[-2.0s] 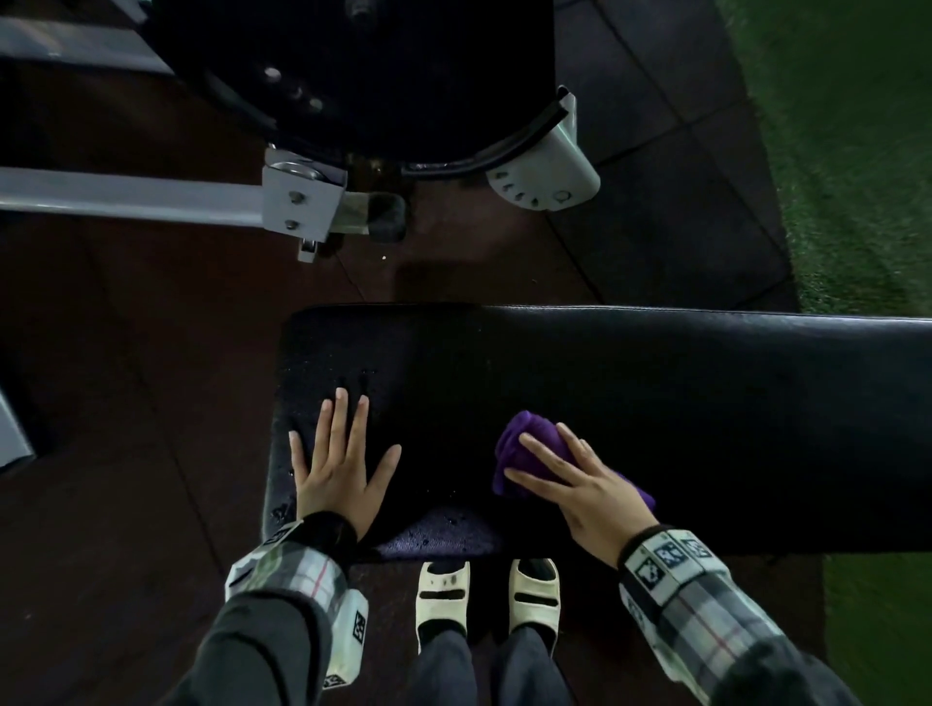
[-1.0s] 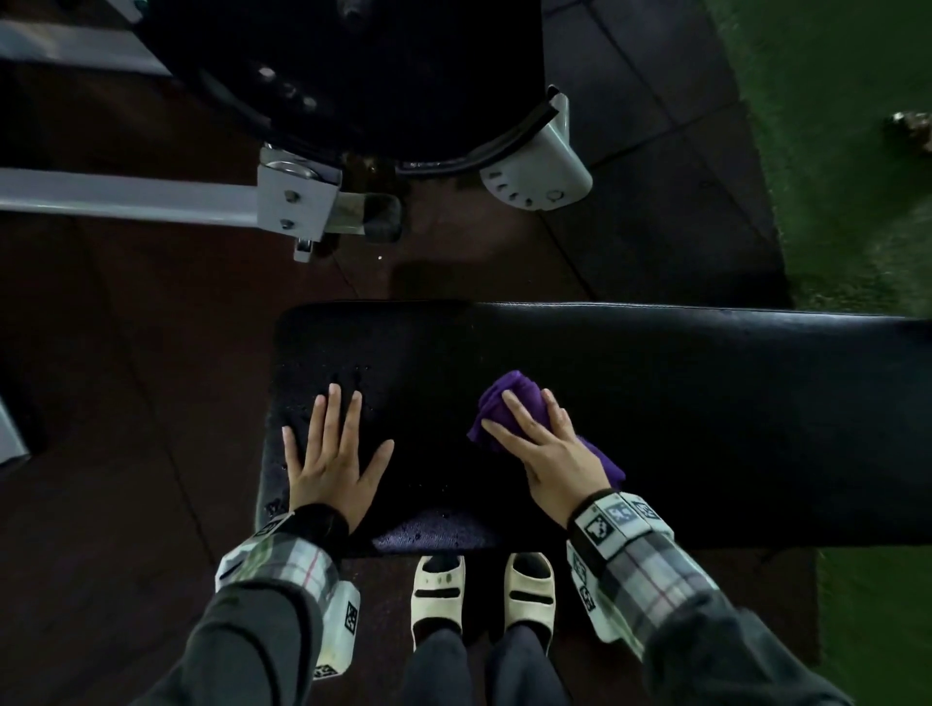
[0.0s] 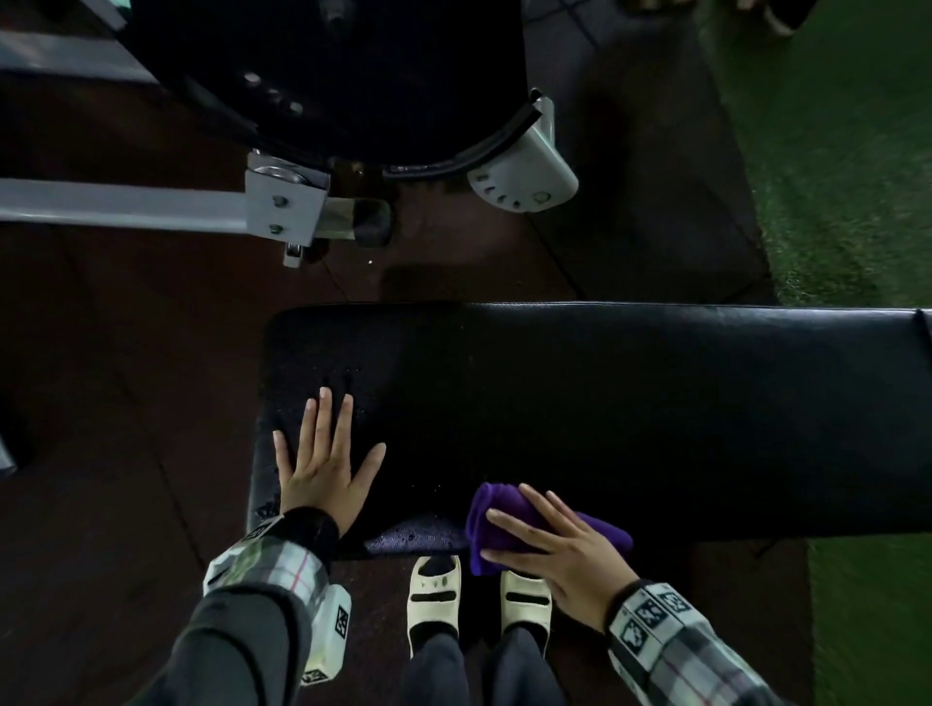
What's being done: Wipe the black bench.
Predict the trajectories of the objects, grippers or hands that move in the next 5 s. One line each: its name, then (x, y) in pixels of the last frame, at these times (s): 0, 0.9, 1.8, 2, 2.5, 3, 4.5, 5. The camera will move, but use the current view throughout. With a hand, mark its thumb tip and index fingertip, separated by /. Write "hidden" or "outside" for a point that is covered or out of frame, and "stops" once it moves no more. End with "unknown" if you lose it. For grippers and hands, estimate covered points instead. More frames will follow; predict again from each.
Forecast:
purple cloth: (520, 527) (531, 454) (450, 321) (467, 364) (453, 326) (483, 311) (464, 396) (492, 371)
left hand: (382, 445)/(345, 392) (364, 449)/(331, 398) (338, 452)/(287, 408) stops
right hand: (542, 578)/(481, 552) (538, 511)/(501, 458) (460, 356)/(417, 319) (495, 400)/(440, 376) (472, 361)/(424, 324) (493, 341)/(454, 302) (473, 440)/(431, 413) (502, 412)/(456, 374)

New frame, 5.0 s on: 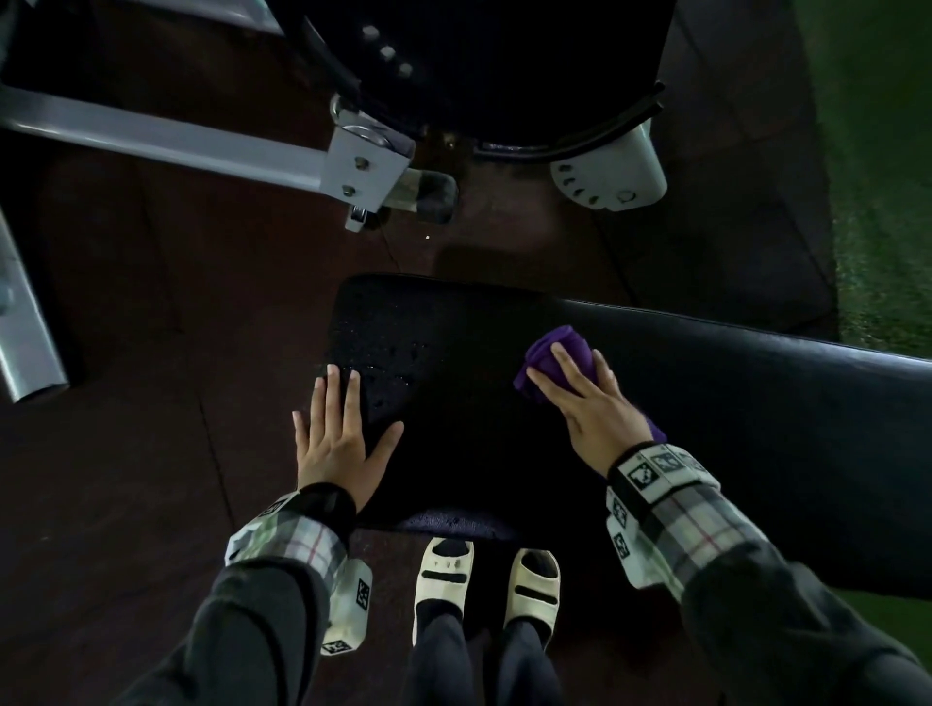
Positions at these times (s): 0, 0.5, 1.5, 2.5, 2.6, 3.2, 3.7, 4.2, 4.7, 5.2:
purple cloth: (562, 368) (577, 414) (529, 470) (551, 479) (544, 455) (515, 486) (481, 498) (472, 458) (515, 382) (505, 404)
left hand: (397, 423)/(348, 369) (403, 421)/(350, 369) (398, 422)/(349, 370) (364, 452)/(315, 404) stops
right hand: (565, 411)/(526, 366) (590, 466)/(547, 424) (538, 526)/(484, 486) (569, 545)/(527, 493) (549, 508)/(525, 463) (543, 540)/(487, 502) (505, 552)/(446, 523) (488, 512)/(436, 474) (524, 420)/(487, 374) (531, 450)/(481, 410)

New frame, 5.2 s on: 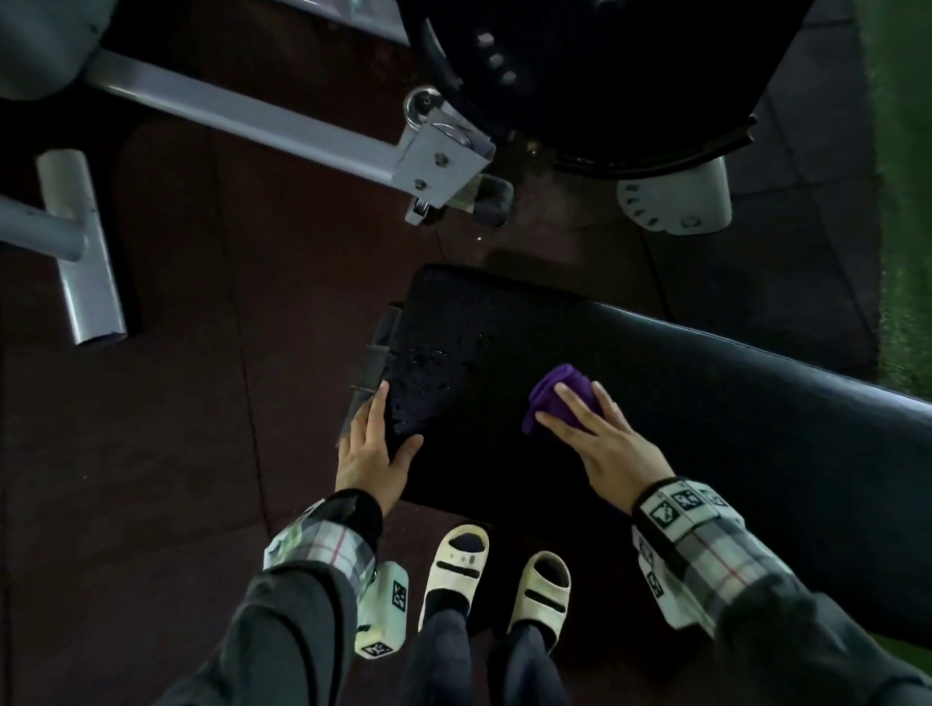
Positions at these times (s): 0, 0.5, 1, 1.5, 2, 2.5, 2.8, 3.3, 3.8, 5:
purple cloth: (564, 403) (538, 414) (543, 360) (552, 370) (562, 306) (528, 305) (557, 315) (539, 420) (546, 465) (503, 490)
left hand: (415, 432)/(378, 379) (414, 432)/(377, 381) (415, 433)/(378, 382) (414, 435)/(378, 382) (414, 436)/(379, 382) (412, 437)/(379, 383) (413, 436)/(379, 383) (414, 433)/(381, 381) (543, 456)/(505, 426) (560, 484)/(501, 447)
right hand: (583, 451)/(541, 406) (551, 462)/(505, 420) (549, 401)/(511, 360) (555, 415)/(522, 373) (570, 339)/(537, 300) (540, 336)/(501, 300) (561, 352)/(531, 309) (546, 475)/(510, 439) (599, 433)/(600, 390) (610, 446)/(605, 399)

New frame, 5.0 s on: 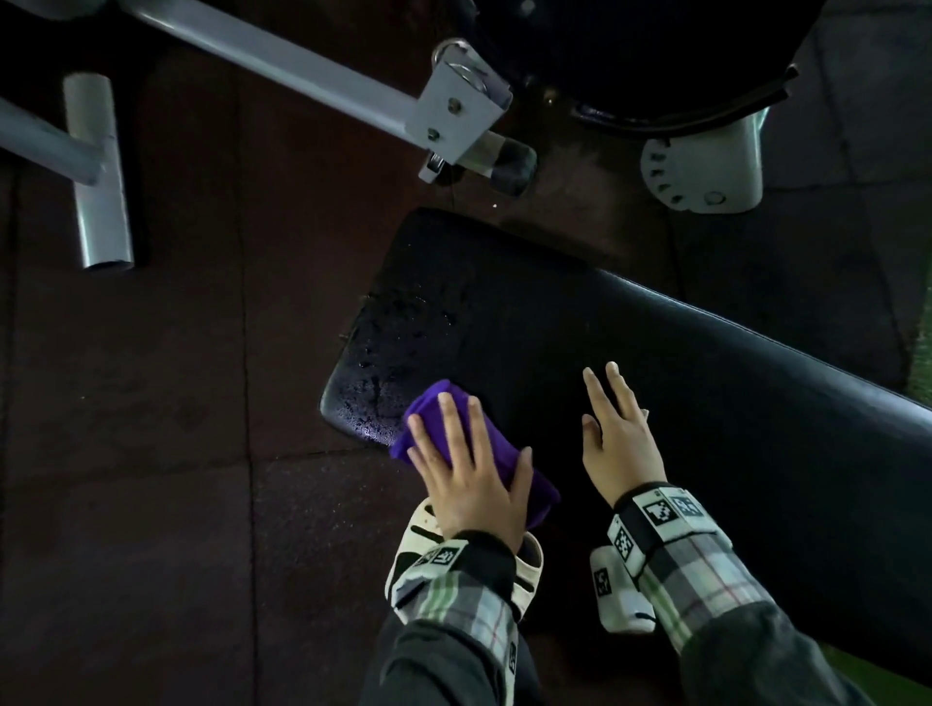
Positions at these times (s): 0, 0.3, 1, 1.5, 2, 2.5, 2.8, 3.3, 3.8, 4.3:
purple cloth: (469, 448) (442, 419) (387, 420) (382, 428) (410, 407) (383, 348) (438, 375) (434, 332) (392, 352) (457, 271)
left hand: (528, 450)/(473, 405) (493, 414)/(440, 368) (427, 405)/(346, 378) (419, 461)/(394, 389) (457, 422)/(433, 373) (417, 335)/(389, 298) (471, 384)/(467, 339) (468, 339)/(459, 296) (430, 353)/(414, 315) (493, 286)/(497, 250)

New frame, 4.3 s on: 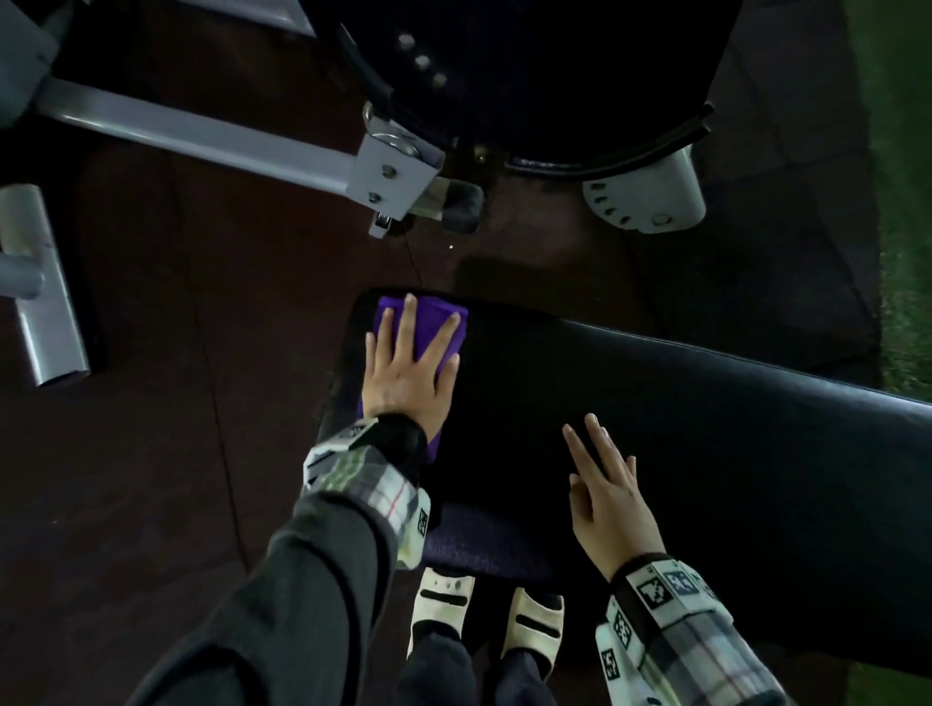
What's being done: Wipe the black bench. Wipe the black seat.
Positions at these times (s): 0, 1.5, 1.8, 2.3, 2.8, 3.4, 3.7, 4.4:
purple cloth: (417, 349) (429, 319) (358, 357) (318, 502) hidden hidden hidden hidden
left hand: (455, 360)/(454, 319) (455, 320)/(452, 280) (381, 352)/(358, 313) (336, 495)/(303, 454) unknown

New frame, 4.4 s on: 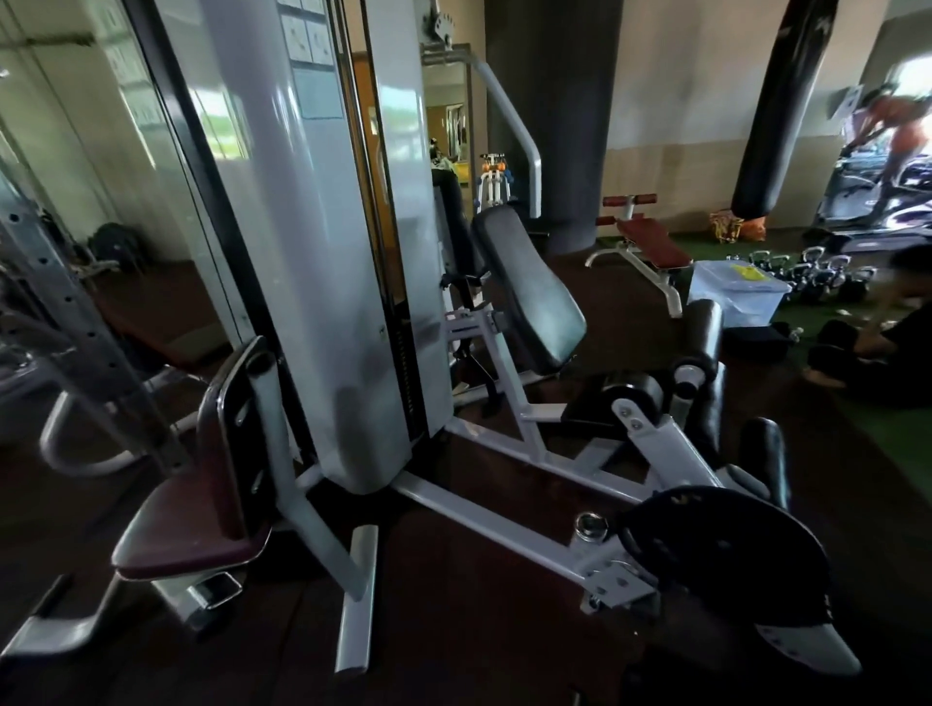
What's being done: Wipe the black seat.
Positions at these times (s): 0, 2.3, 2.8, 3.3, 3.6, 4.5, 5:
purple cloth: hidden hidden hidden (608, 373) (637, 379) (680, 409) (685, 420)

